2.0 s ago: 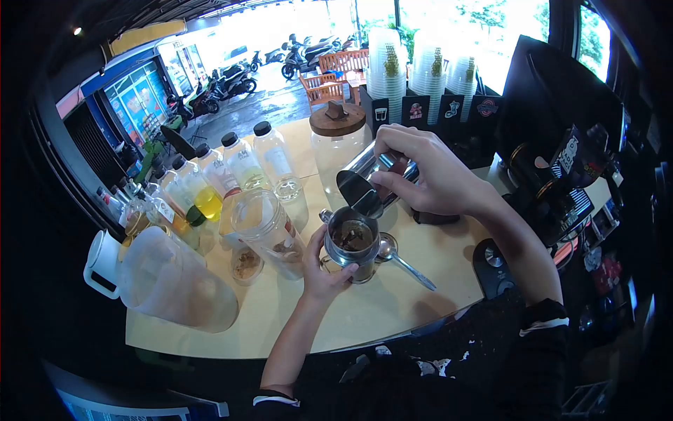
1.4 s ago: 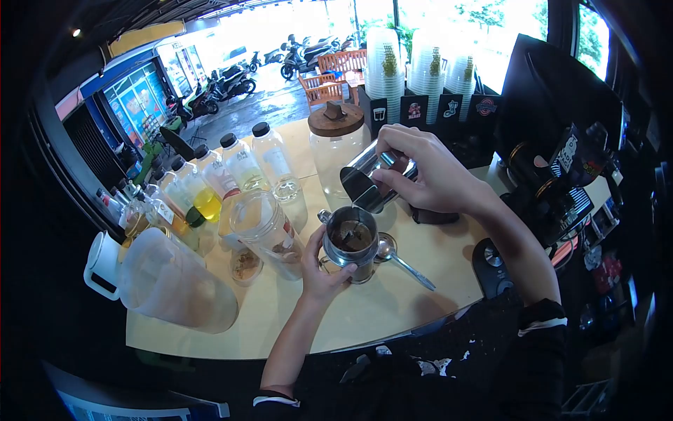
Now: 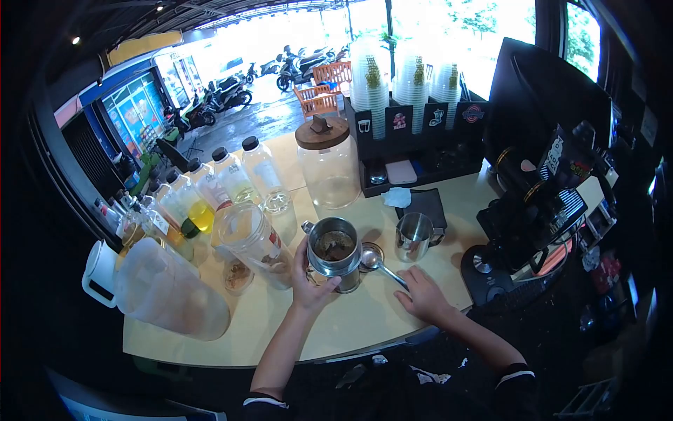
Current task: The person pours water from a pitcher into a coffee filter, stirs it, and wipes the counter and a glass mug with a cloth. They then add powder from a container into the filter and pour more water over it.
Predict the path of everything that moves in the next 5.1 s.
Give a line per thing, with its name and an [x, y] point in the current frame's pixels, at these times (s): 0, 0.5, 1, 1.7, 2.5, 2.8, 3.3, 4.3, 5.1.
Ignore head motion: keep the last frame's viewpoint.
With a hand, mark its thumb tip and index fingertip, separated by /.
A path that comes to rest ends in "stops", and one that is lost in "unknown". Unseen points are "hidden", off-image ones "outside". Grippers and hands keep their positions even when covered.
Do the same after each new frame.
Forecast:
metal spoon: [390, 274] [375, 224] [299, 247] [328, 247] [346, 241] [342, 248] [333, 247] [337, 243] [291, 214]
left hand: [340, 274]/[309, 231] [346, 277]/[310, 232] [347, 275]/[312, 232] [348, 270]/[293, 227] [344, 262]/[307, 198] [339, 261]/[308, 198] [335, 260]/[317, 198] [343, 248]/[345, 220] [295, 213]/[291, 214]
right hand: [401, 288]/[403, 272] [426, 244]/[417, 227] [342, 244]/[346, 237] [372, 267]/[360, 253] [378, 259]/[361, 244] [383, 264]/[358, 250] [385, 256]/[359, 246] [374, 251]/[354, 240] [434, 230]/[433, 236]

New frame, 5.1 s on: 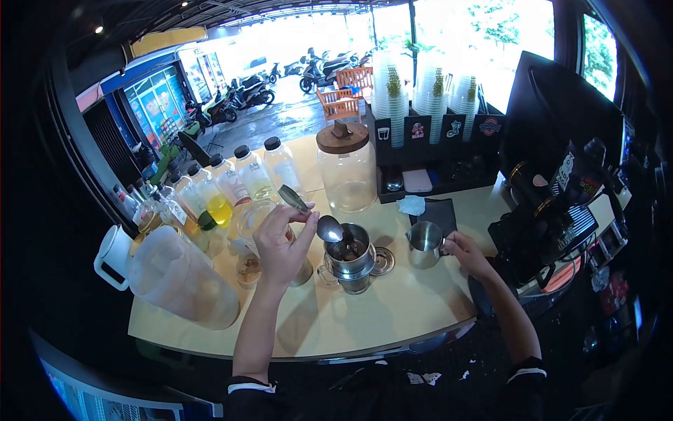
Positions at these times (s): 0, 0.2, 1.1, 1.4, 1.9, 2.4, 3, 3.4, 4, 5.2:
small steel pitcher: [426, 244] [423, 235] [349, 206] [341, 208] [344, 206] [338, 210] [353, 206] [338, 213] [344, 208] [398, 208]
metal spoon: [309, 213] [306, 217] [301, 222] [302, 221] [294, 221] [295, 224] [299, 226] [295, 229] [302, 228] [310, 231]
left hand: [313, 213]/[308, 213] [310, 215]/[303, 216] [305, 220]/[297, 219] [305, 219]/[296, 219] [298, 219]/[290, 218] [300, 223]/[290, 224] [302, 223]/[293, 226] [296, 226]/[289, 220] [306, 225]/[297, 226] [313, 227]/[306, 224]
right hand: [444, 239]/[444, 245] [442, 223]/[445, 228] [353, 193]/[367, 183] [344, 198]/[357, 185] [349, 196]/[363, 181] [342, 197]/[355, 185] [357, 195]/[369, 182] [341, 202]/[356, 188] [347, 202]/[355, 188] [410, 189]/[421, 189]

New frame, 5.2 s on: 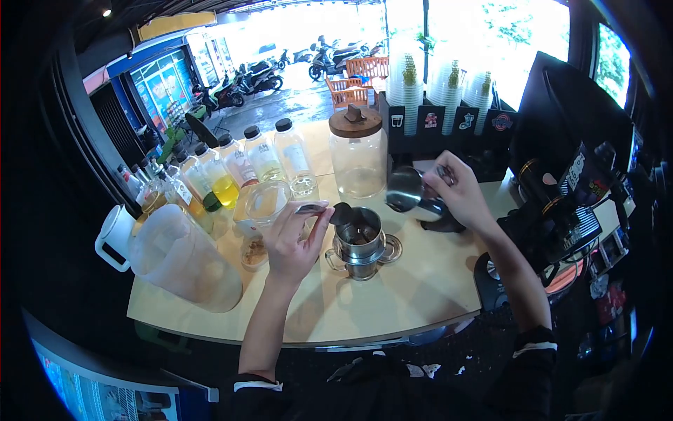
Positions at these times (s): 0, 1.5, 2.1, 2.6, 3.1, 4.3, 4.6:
small steel pitcher: [413, 194] [429, 235] [431, 238] [447, 218] [277, 296] [288, 303] [298, 302]
metal spoon: [324, 212] [424, 274] [405, 273] [413, 285] [400, 281] stops
large translucent plastic jug: [184, 259] [184, 259] [184, 259] [184, 259] [184, 259] [194, 257] [207, 259]
left hand: [327, 208]/[321, 204] [419, 273]/[427, 265] [407, 275]/[408, 268] [411, 290]/[419, 275] [205, 311]/[174, 295] [142, 241]/[148, 219] [174, 248]/[170, 218]
right hand: [425, 175]/[435, 177] [453, 228]/[451, 222] [447, 238]/[447, 246] [484, 212]/[479, 222] [306, 280]/[308, 288] [307, 296]/[310, 302] [317, 294]/[320, 300]

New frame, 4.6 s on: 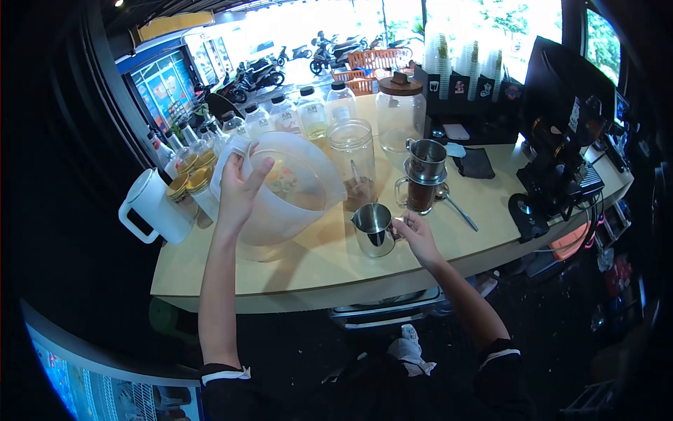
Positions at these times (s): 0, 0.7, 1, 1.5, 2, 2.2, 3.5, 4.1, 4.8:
small steel pitcher: [374, 229] [384, 228] [385, 228] [385, 228] [384, 229] [385, 229] [385, 230] [381, 231] [316, 209]
large translucent plastic jug: [277, 195] [305, 199] [305, 199] [304, 201] [304, 202] [304, 202] [304, 203] [300, 204] [230, 210]
left hand: [270, 156]/[256, 136] [330, 176]/[300, 151] [330, 177]/[299, 152] [333, 181]/[303, 157] [332, 182]/[298, 156] [332, 183]/[300, 157] [332, 184]/[300, 157] [326, 185]/[294, 158] [185, 183]/[188, 176]
right hand: [394, 218]/[395, 225] [401, 215]/[403, 220] [401, 217]/[403, 220] [400, 216]/[399, 219] [399, 217]/[402, 221] [399, 216]/[402, 221] [399, 219]/[402, 223] [399, 216]/[396, 218] [340, 187]/[344, 193]

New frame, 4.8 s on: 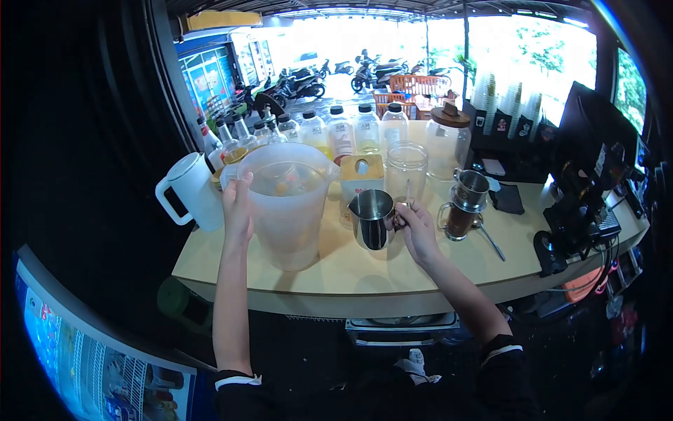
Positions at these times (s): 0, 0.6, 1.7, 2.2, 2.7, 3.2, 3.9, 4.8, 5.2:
small steel pitcher: [372, 219] [385, 222] [524, 157] [519, 145] [518, 143] [515, 145] [517, 146] [522, 140] [523, 140]
large translucent plastic jug: [286, 206] [288, 201] [311, 193] stops
left hand: [249, 170]/[251, 165] [239, 181]/[247, 174] [484, 199]/[460, 174] [479, 199]/[462, 167] [484, 198]/[465, 170] [489, 195]/[469, 172] [488, 194]/[466, 172] [485, 197]/[464, 165] [485, 196]/[465, 164]
right hand: [398, 202]/[400, 208] [412, 203]/[415, 211] [527, 155]/[529, 159] [513, 139]/[516, 142] [506, 138]/[512, 140] [499, 138]/[506, 139] [502, 139]/[509, 139] [504, 134]/[510, 133] [506, 134]/[514, 134]

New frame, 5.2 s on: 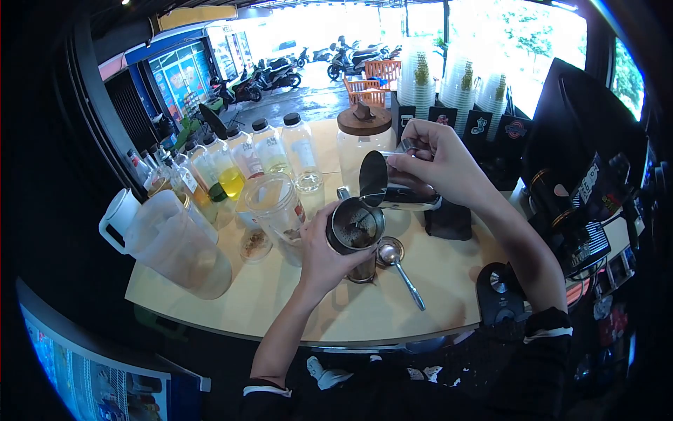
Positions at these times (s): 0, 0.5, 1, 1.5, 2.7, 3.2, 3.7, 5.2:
small steel pitcher: [395, 181] [392, 191] [404, 198] [438, 224] [455, 242] stops
metal spoon: [405, 276] [405, 276] [405, 276] [405, 276] [406, 276] [411, 266] [404, 243] [389, 257]
metal drip coffee filter: [355, 226] [357, 226] [355, 224] [347, 214] [355, 222] [353, 224] [361, 225] [366, 225]
left hand: [372, 246]/[341, 202] [371, 246]/[341, 197] [369, 244]/[338, 197] [362, 233]/[335, 192] [362, 244]/[344, 195] [361, 247]/[341, 199] [366, 248]/[349, 198] [370, 250]/[353, 197]
right hand: [392, 158]/[411, 155] [383, 165]/[401, 160] [397, 167]/[415, 164] [447, 203]/[456, 207] [428, 291]/[414, 282] [422, 284]/[418, 276] [431, 261]/[427, 249] [406, 282]/[404, 265]

